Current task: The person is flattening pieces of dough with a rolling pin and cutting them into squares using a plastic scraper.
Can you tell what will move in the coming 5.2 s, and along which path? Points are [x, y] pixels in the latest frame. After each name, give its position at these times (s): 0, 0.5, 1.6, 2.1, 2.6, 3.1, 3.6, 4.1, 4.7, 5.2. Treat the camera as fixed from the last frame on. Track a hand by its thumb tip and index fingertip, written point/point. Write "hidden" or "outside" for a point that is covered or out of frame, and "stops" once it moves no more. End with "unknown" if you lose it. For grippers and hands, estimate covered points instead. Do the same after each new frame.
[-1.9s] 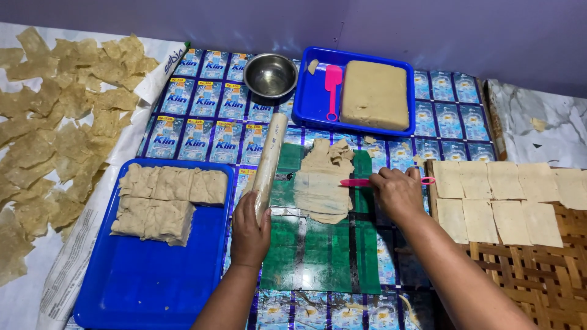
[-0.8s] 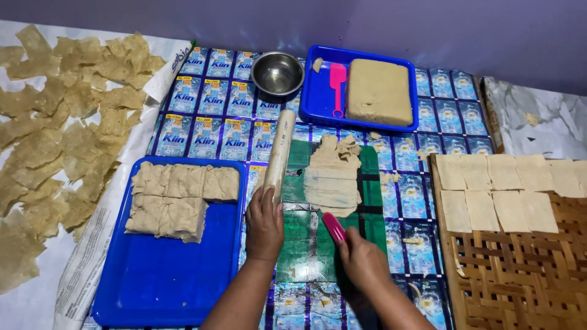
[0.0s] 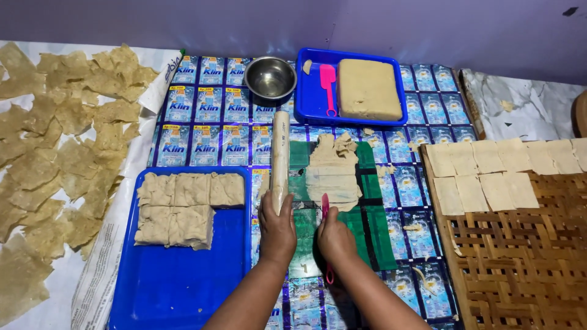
pink plastic scraper: [327, 231] [325, 203] [391, 195] [369, 194] [370, 209] [348, 237] [358, 238] [325, 235] [367, 220] [352, 234]
right hand: [324, 222]/[334, 219] [321, 192]/[330, 193] [388, 196]/[388, 199] [368, 198]/[368, 197] [366, 210]/[370, 214] [348, 237]/[348, 235] [358, 233]/[354, 236] [325, 239]/[328, 237] [365, 221]/[369, 222] [351, 235]/[354, 237]

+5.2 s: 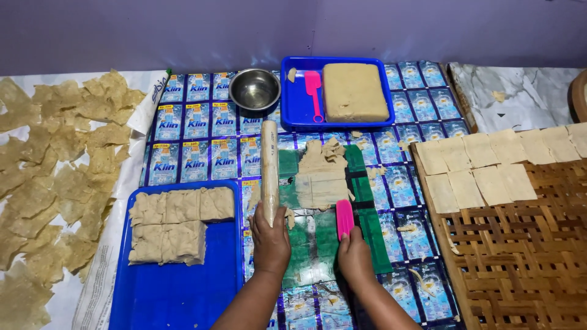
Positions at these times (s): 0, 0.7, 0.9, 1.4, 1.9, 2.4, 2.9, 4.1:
pink plastic scraper: [347, 237] [331, 238] [323, 235] [360, 220] [365, 220] [376, 204] [364, 215] [362, 218]
left hand: [284, 226]/[284, 207] [284, 225]/[283, 207] [284, 224]/[283, 206] [284, 223]/[283, 206] [282, 222]/[281, 203] [286, 224]/[279, 204] [318, 204]/[323, 194] [320, 198]/[327, 189]
right hand: [345, 237]/[349, 239] [329, 239]/[332, 239] [323, 239]/[326, 236] [360, 223]/[362, 220] [366, 221]/[371, 221] [375, 203]/[380, 204] [363, 211]/[361, 217] [366, 223]/[363, 216]

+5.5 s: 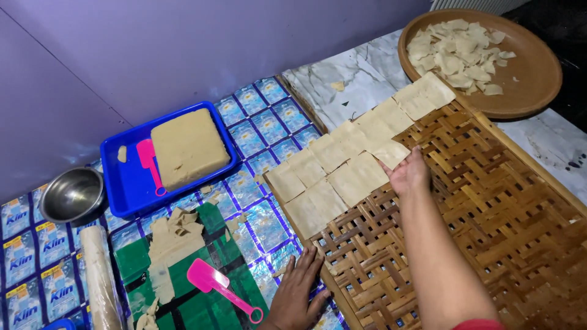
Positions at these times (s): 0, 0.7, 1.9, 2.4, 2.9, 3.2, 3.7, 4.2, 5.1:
pink plastic scraper: [223, 290] [223, 290] [214, 289] [226, 268] [195, 273] [195, 268] [232, 220] [200, 213] [214, 243]
flattened dough sheet: [174, 240] [174, 240] [174, 240] [174, 240] [174, 240] [177, 235] [177, 237] [177, 242] [196, 243]
cut dough square: [390, 154] [391, 157] [386, 165] stops
left hand: [330, 291]/[322, 255] [330, 292]/[323, 258] [250, 309]/[250, 296] outside/[131, 329] outside outside outside outside [185, 276]/[169, 238]
right hand: [422, 148]/[402, 147] [419, 147]/[403, 153] [273, 269]/[274, 279] [237, 276]/[223, 267] [193, 280]/[185, 276] [191, 268]/[194, 260] [233, 221]/[234, 221] [199, 218]/[189, 215] [212, 243]/[217, 240]

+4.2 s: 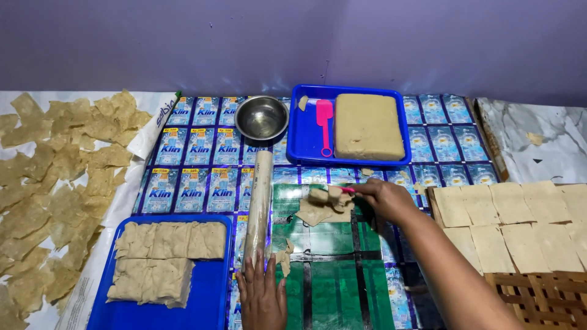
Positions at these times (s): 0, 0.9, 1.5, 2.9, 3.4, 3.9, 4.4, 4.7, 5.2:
plastic-wrapped rolling pin: [260, 208] [260, 208] [260, 208] [318, 236] [329, 209] [330, 212] [331, 214] stops
pink plastic scraper: [363, 192] [360, 224] [382, 208] [399, 318] stops
flattened dough sheet: [326, 205] [338, 214] [337, 208] [331, 213] stops
left hand: [284, 284]/[272, 257] [329, 239]/[328, 199] [318, 229]/[324, 188] [293, 264]/[299, 230] [304, 192]/[298, 197] [299, 194]/[297, 196] [299, 196]/[296, 198] [299, 196]/[297, 198] [299, 184]/[297, 160]
right hand: [363, 196]/[353, 189] [362, 224]/[365, 224] [386, 209]/[386, 217] [358, 215]/[365, 194] [355, 185]/[362, 191] [358, 186]/[364, 194] [358, 188]/[364, 197] [358, 189]/[363, 196] [355, 173]/[363, 153]

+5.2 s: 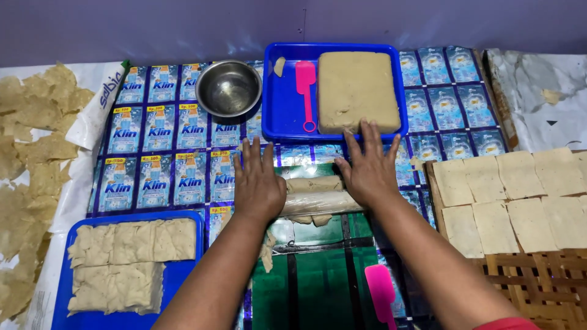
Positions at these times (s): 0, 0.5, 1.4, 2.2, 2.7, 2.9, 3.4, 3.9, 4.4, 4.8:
plastic-wrapped rolling pin: [317, 203] [317, 215] [316, 212] [318, 246] [328, 230] [312, 240] [306, 220] [306, 226] [311, 260] [306, 227]
left hand: [274, 175]/[270, 146] [278, 200]/[275, 170] [279, 187]/[274, 163] [312, 206]/[316, 172] [314, 189]/[306, 163] [288, 214]/[281, 191] [276, 186]/[266, 163] [272, 211]/[267, 186] [281, 273]/[270, 247] [275, 212]/[267, 190]
right hand: [338, 158]/[347, 133] [338, 185]/[340, 159] [339, 179]/[342, 151] [324, 268]/[354, 239] [347, 255]/[360, 233] [339, 257]/[346, 237] [322, 196]/[324, 169] [325, 212]/[335, 181] [337, 275]/[348, 240] [322, 210]/[330, 182]

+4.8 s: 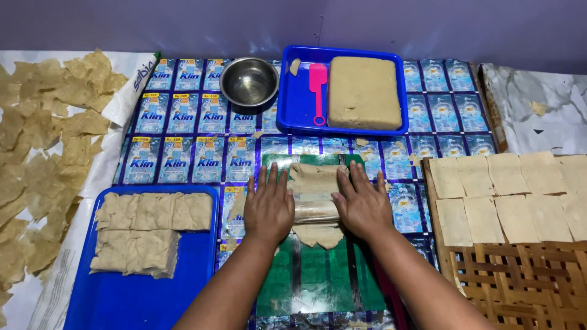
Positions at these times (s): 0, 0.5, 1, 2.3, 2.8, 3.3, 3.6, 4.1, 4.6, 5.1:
plastic-wrapped rolling pin: [316, 212] [315, 180] [319, 214] [265, 193] [266, 190] stops
pink plastic scraper: [393, 293] [393, 293] [393, 293] [365, 274] [355, 266] [353, 233] [356, 200] [401, 198] [381, 190] [337, 191]
left hand: [290, 191]/[283, 172] [291, 135]/[279, 116] [293, 197]/[286, 174] [258, 238]/[247, 223] stops
right hand: [332, 194]/[341, 170] [335, 137]/[346, 111] [338, 200]/[356, 171] [360, 264]/[369, 262] [348, 235]/[359, 237] [347, 203]/[356, 207] [349, 183]/[360, 193] [371, 193]/[367, 190] [345, 193]/[347, 189] [304, 194]/[304, 188]

